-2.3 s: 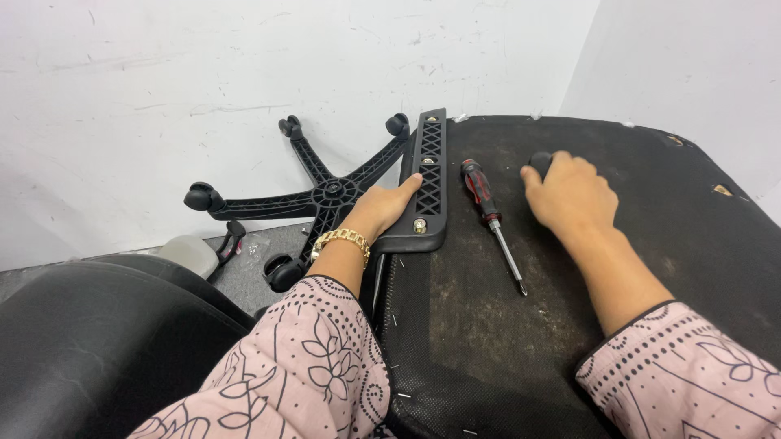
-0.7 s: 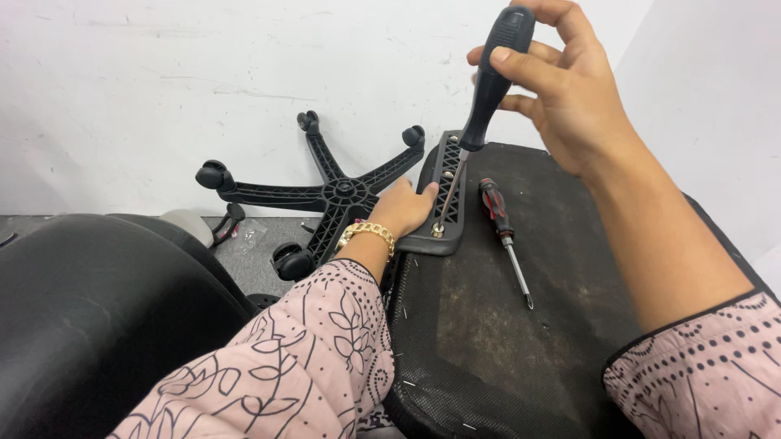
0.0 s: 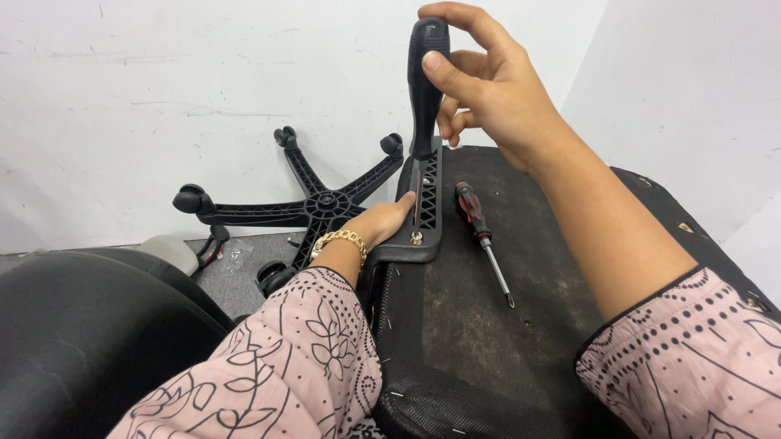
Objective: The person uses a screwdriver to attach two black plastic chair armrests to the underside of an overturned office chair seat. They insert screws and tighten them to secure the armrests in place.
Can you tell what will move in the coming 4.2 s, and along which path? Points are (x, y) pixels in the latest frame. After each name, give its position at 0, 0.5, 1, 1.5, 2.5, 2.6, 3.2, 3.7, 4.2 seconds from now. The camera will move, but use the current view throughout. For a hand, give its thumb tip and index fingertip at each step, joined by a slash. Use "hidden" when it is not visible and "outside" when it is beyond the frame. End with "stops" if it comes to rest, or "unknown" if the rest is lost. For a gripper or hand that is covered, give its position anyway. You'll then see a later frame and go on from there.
black-handled screwdriver: (425, 116) (433, 117) (430, 121) (438, 116) (448, 120) (443, 119) stops
right hand: (424, 63)/(423, 16) (416, 58)/(461, 10) (419, 59)/(428, 20) (452, 42)/(435, 15) (434, 63)/(449, 17) (450, 51)/(440, 27) (454, 43)/(441, 25) (437, 40)/(435, 17) (433, 46)/(449, 13)

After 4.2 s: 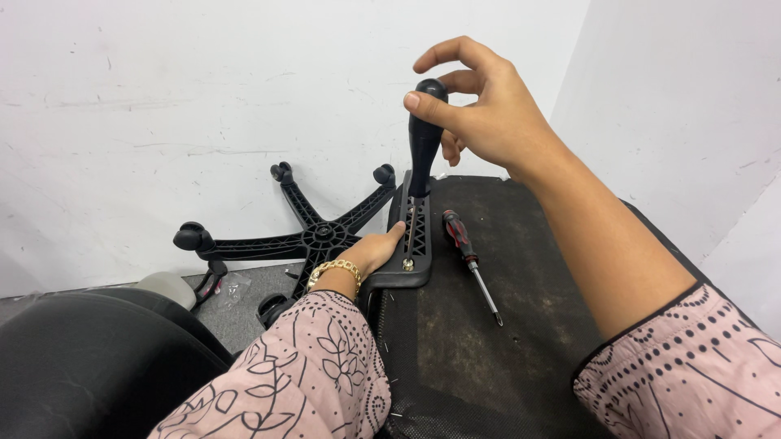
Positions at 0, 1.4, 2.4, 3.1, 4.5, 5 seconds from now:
right hand: (412, 101)/(426, 72) (421, 93)/(422, 81) (415, 100)/(408, 82) (422, 107)/(430, 80) (435, 93)/(436, 83) (430, 89)/(416, 78)

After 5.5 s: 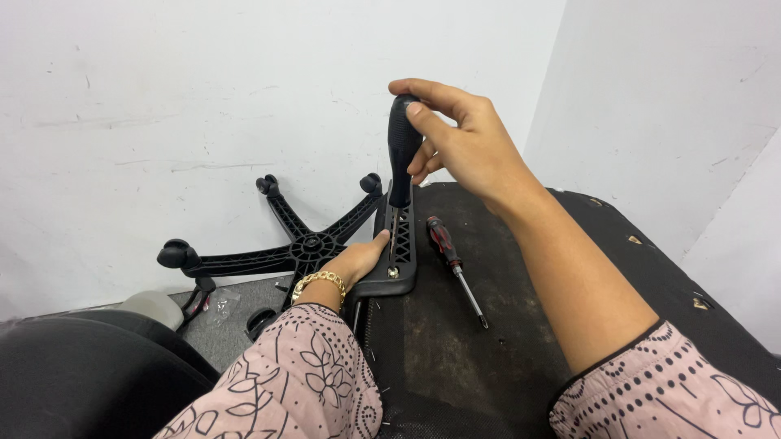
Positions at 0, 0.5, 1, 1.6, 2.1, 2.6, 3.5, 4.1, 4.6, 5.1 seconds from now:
right hand: (409, 108)/(392, 90) (407, 112)/(396, 91) (401, 111)/(401, 92) (395, 113)/(392, 94) (385, 126)/(396, 104) (391, 117)/(407, 100) (392, 116)/(406, 106) (390, 120)/(414, 111) (397, 129)/(419, 104) (400, 116)/(418, 107)

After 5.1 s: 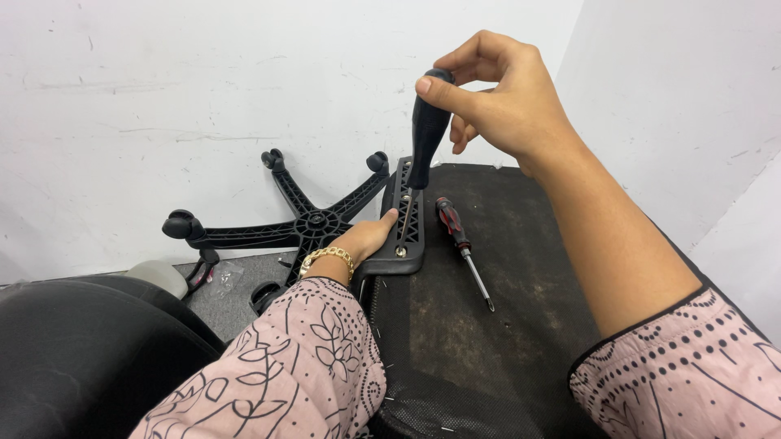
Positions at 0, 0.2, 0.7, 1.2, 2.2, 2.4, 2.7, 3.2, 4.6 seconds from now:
right hand: (423, 81)/(441, 73) (429, 86)/(438, 70) (431, 83)/(441, 64) (426, 83)/(434, 67) (424, 91)/(414, 61) (414, 95)/(437, 81) (429, 86)/(426, 65) (431, 90)/(430, 65) (420, 80)/(442, 75)

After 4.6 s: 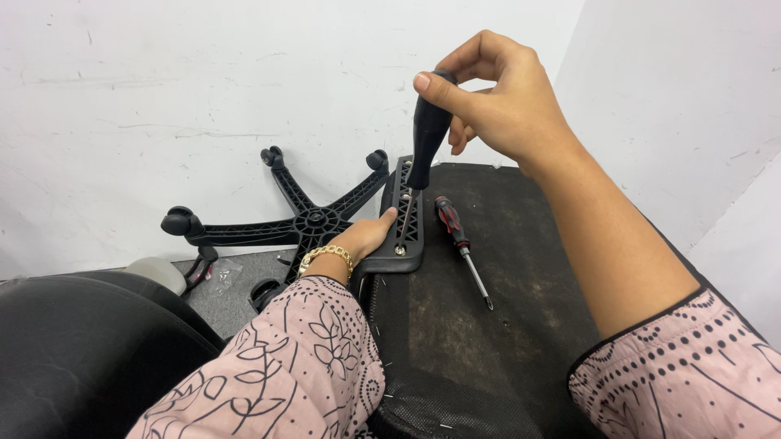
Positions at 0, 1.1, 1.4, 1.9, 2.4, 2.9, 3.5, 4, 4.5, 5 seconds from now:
right hand: (422, 77)/(444, 73) (441, 87)/(455, 70) (439, 86)/(435, 61) (432, 93)/(436, 66) (431, 96)/(446, 67) (421, 92)/(440, 74) (425, 94)/(437, 75) (426, 96)/(439, 77) (422, 100)/(430, 73) (430, 103)/(465, 86)

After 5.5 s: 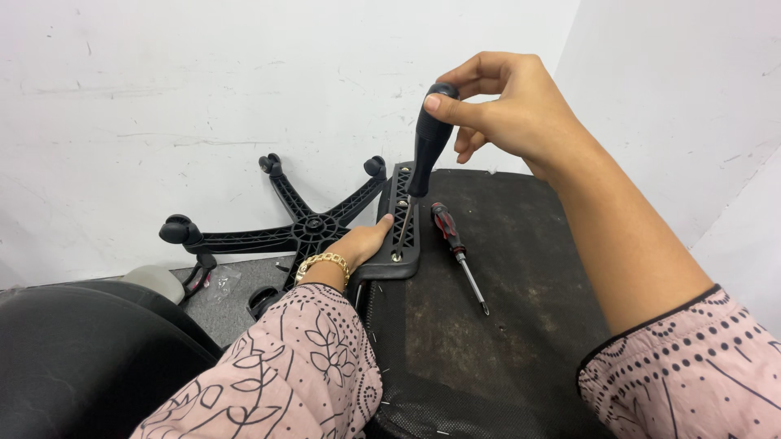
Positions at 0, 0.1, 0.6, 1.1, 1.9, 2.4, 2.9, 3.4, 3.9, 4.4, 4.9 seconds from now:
black-handled screwdriver: (426, 159) (426, 160) (427, 162) (429, 161) (421, 159) (422, 159) (420, 155) (433, 147) (429, 149) (443, 157) (436, 155)
left hand: (388, 216)/(375, 245) (388, 216)/(375, 244) (389, 217)/(376, 245) (388, 217)/(376, 245) (388, 217)/(377, 246) (389, 217)/(375, 246) (390, 217)/(369, 241) (409, 220)/(412, 228) (408, 224)/(411, 231) (414, 235)/(413, 239) (410, 234)/(408, 234)
right hand: (431, 103)/(444, 87) (423, 107)/(450, 95) (433, 99)/(439, 89) (426, 101)/(434, 91) (423, 109)/(450, 94) (430, 114)/(443, 90) (425, 110)/(451, 89) (448, 99)/(443, 69) (438, 104)/(437, 75) (443, 109)/(481, 99) (429, 104)/(463, 82)

